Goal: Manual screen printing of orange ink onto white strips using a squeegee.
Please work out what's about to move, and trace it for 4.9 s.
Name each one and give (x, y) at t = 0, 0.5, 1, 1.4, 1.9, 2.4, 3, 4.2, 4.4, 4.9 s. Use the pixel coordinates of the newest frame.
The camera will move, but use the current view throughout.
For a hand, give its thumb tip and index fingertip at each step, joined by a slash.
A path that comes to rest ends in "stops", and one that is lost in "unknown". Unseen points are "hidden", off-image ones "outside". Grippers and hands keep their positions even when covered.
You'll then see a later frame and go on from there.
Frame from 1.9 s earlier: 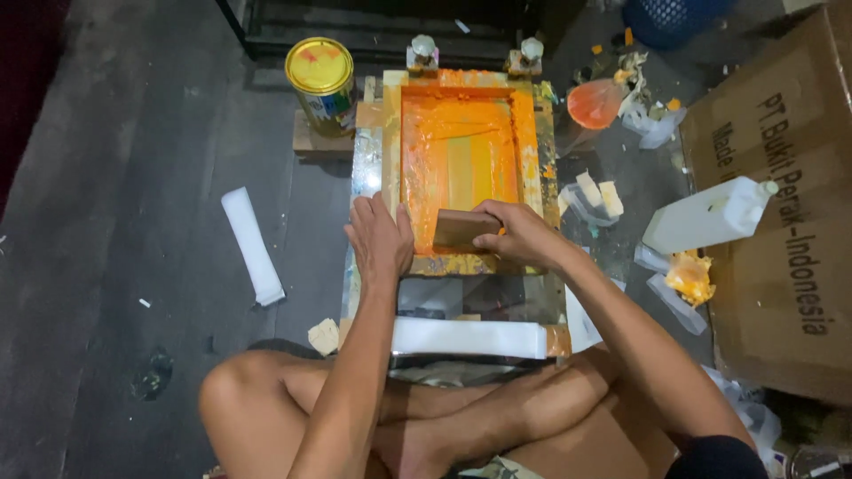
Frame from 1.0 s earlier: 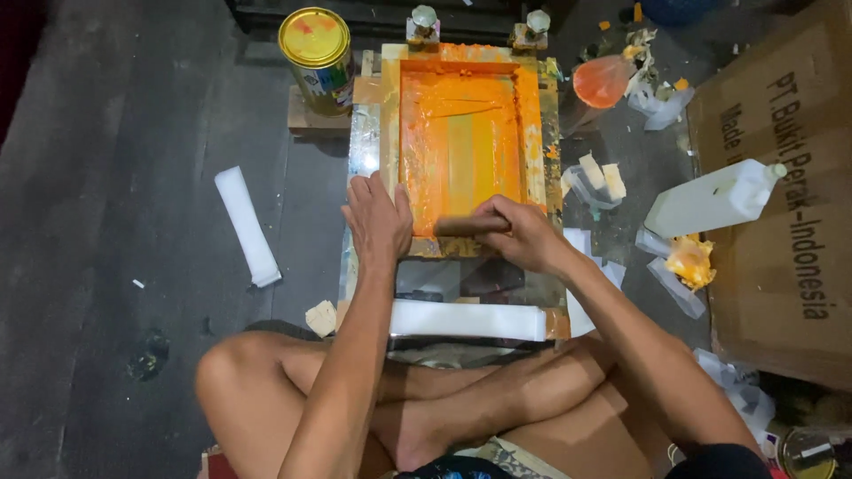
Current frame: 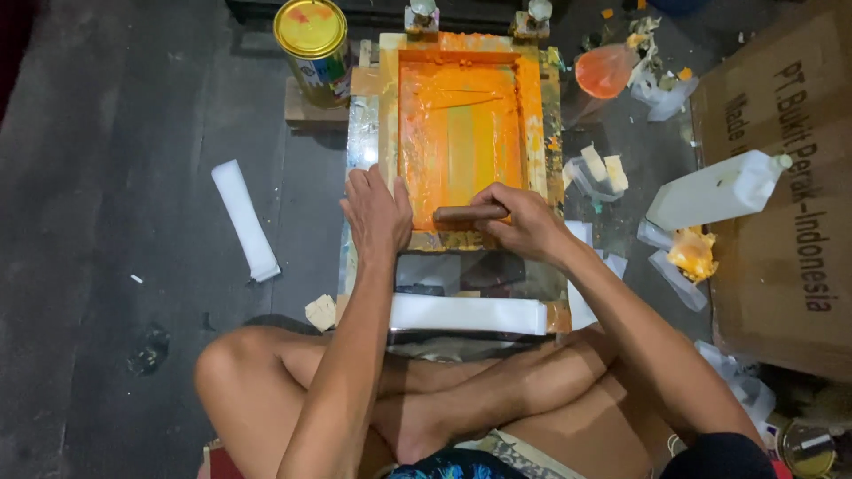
wooden squeegee: (469, 216) (463, 141) (465, 189) (466, 190) (464, 134) (469, 198) (464, 150) (465, 197) (468, 219) (462, 102)
right hand: (489, 226)/(476, 206) (479, 156)/(473, 138) (483, 198)/(471, 184) (481, 198)/(472, 178) (473, 147)/(470, 128) (480, 210)/(472, 191) (476, 163)/(472, 143) (482, 205)/(468, 191) (484, 227)/(472, 213) (471, 116)/(467, 98)

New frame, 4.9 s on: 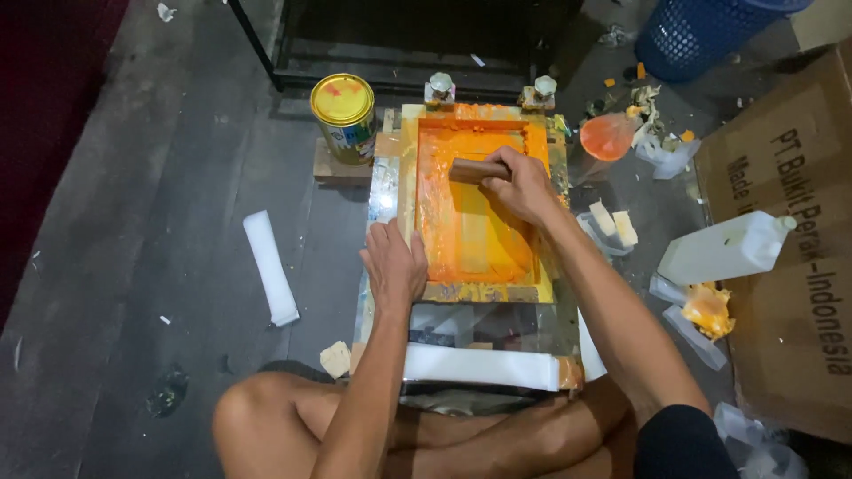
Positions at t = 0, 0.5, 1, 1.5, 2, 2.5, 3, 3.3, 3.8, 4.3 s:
wooden squeegee: (478, 172) (483, 278) (475, 176) (480, 266) (477, 194) (479, 246) (475, 215) (476, 177) (476, 264) (475, 168)
right hand: (486, 184)/(483, 168) (502, 286)/(488, 270) (483, 189)/(482, 170) (496, 275)/(485, 255) (488, 209)/(485, 189) (492, 256)/(481, 240) (487, 223)/(480, 206) (485, 187)/(480, 173) (489, 273)/(480, 247) (485, 178)/(480, 163)

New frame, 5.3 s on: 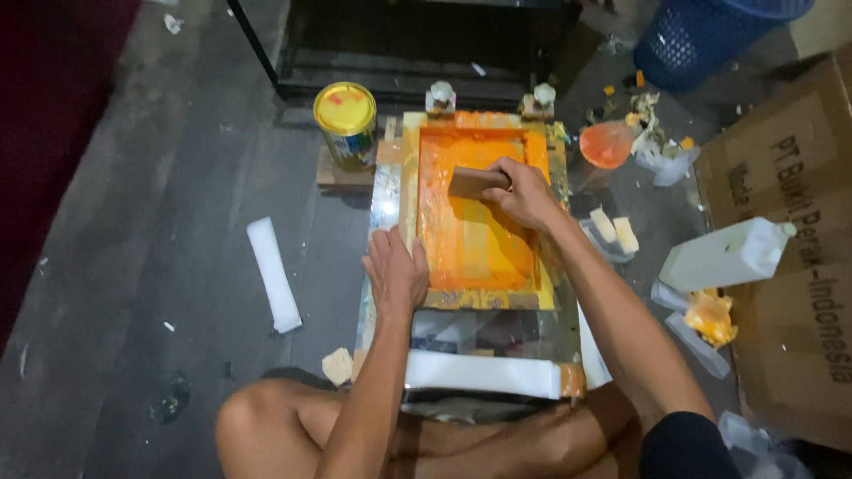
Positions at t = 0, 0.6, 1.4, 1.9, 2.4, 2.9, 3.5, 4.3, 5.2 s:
wooden squeegee: (478, 184) (487, 277) (479, 221) (483, 258) (480, 194) (486, 274) (537, 242) (556, 247) (556, 247)
wooden printing screen with orange ink: (478, 210) (478, 210) (478, 210) (478, 210) (478, 210) (478, 210) (478, 210) (492, 218) (499, 192)
left hand: (419, 238)/(402, 233) (419, 237)/(403, 231) (420, 235)/(404, 231) (420, 235)/(401, 229) (422, 239)/(404, 232) (418, 237)/(402, 231) (424, 238)/(405, 229) (439, 314)/(418, 264) (442, 279)/(406, 238)
right hand: (484, 194)/(485, 177) (501, 285)/(490, 270) (490, 235)/(487, 216) (494, 268)/(487, 253) (487, 206)/(485, 191) (496, 285)/(489, 268) (540, 256)/(556, 254) (573, 303)/(580, 305) (557, 351)/(546, 363)

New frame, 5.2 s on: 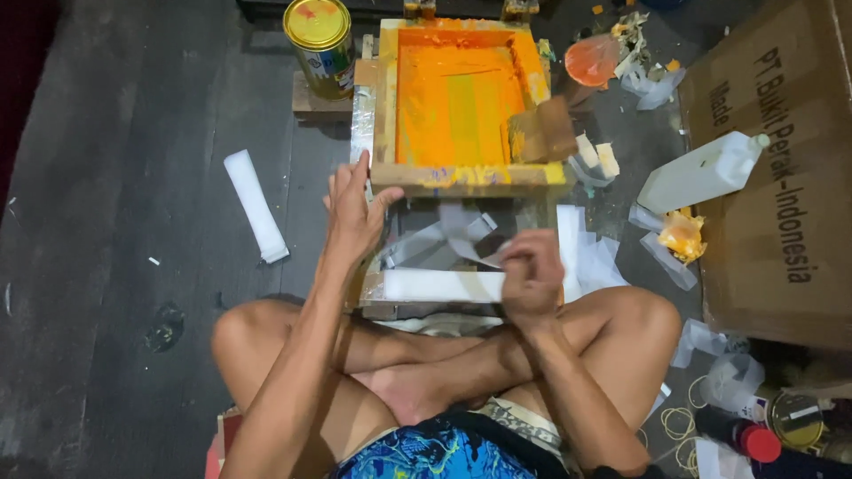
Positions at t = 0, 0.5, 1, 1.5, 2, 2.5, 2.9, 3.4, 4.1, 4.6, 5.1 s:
wooden printing screen with orange ink: (463, 106) (452, 125) stops
translucent white strip: (463, 239) (435, 232) (223, 205) (251, 199) (259, 206) (256, 205) (255, 203) (251, 216) stops
translucent white strip: hidden hidden hidden hidden hidden hidden hidden hidden (427, 296) (442, 294) (463, 280)
left hand: (405, 191)/(369, 152) (390, 224)/(368, 192) (184, 200)/(220, 209) (233, 218)/(242, 221) (231, 219)/(231, 215) (239, 213)/(235, 209) (241, 212)/(234, 205) (248, 201)/(235, 182) (408, 303)/(396, 270) (412, 304)/(404, 279) (416, 269)/(416, 268)
right hand: (514, 249)/(503, 259) (459, 179)/(450, 169) (209, 232)/(186, 236) (235, 204)/(240, 194) (262, 204)/(260, 194) (251, 205)/(251, 198) (254, 207)/(252, 199) (310, 204)/(306, 191) (467, 290)/(467, 282) (485, 282)/(488, 284) (519, 289)/(519, 269)

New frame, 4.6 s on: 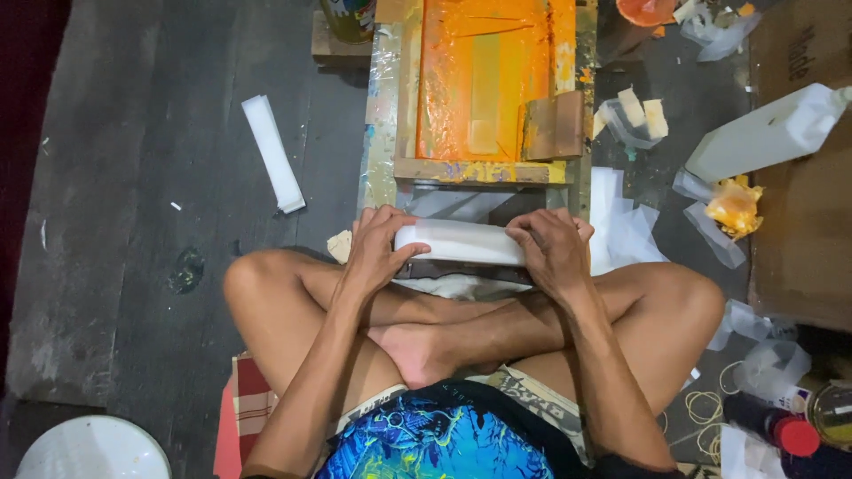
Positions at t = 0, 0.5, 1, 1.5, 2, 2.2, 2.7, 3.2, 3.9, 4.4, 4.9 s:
wooden squeegee: (554, 128) (554, 128) (554, 128) (554, 128) (554, 128) (554, 128) (554, 128) (554, 128) (519, 84) (469, 106) (472, 123)
wooden printing screen with orange ink: (486, 77) (486, 77) (486, 78) (503, 34) (508, 8) (506, 8) (498, 45) (489, 74) (467, 64) stops
translucent white strip: (461, 239) (483, 225) (502, 219) (482, 167) (484, 136) (484, 137) (483, 162) hidden hidden hidden hidden
left hand: (429, 248)/(422, 223) (434, 212)/(434, 211) (413, 184)/(402, 162) (414, 99)/(385, 69) (414, 56)/(382, 30) (414, 58)/(380, 32) (420, 127)/(394, 98) (420, 185)/(403, 150) (417, 107)/(394, 98) (410, 100)/(391, 93) (410, 97)/(389, 90)
right hand: (506, 228)/(510, 231) (542, 236)/(545, 215) (562, 236)/(552, 225) (524, 197)/(523, 188) (469, 204)/(473, 173) (468, 206)/(474, 173) (489, 214)/(486, 193) (486, 216)/(481, 194) (510, 98)/(527, 90) (478, 99)/(466, 98) (484, 125)/(474, 113)

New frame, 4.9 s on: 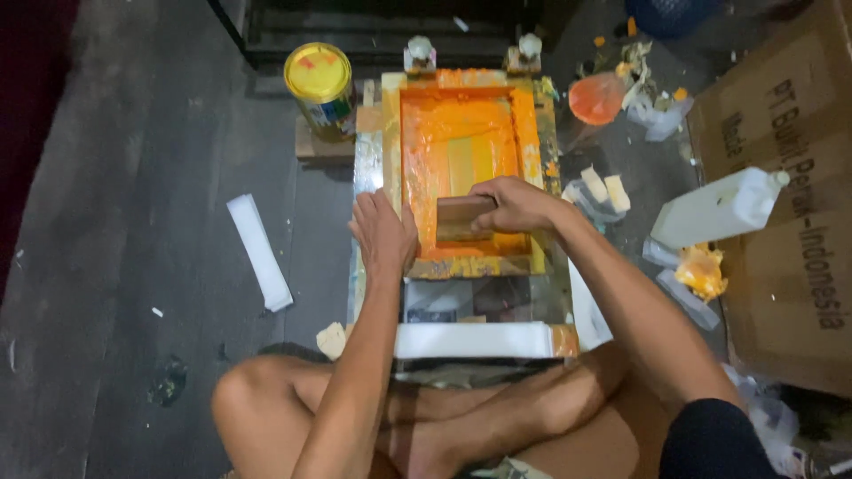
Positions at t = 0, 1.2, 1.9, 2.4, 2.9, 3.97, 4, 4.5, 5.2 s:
wooden squeegee: (466, 217) (458, 140) (456, 224) (452, 162) (459, 229) (456, 227) (456, 222) (460, 152) (458, 181)
right hand: (481, 228)/(470, 216) (471, 159)/(466, 142) (481, 239)/(472, 218) (476, 182)/(468, 165) (487, 242)/(474, 223) (487, 244)/(475, 228) (485, 239)/(474, 224) (475, 174)/(470, 156) (477, 203)/(469, 181)

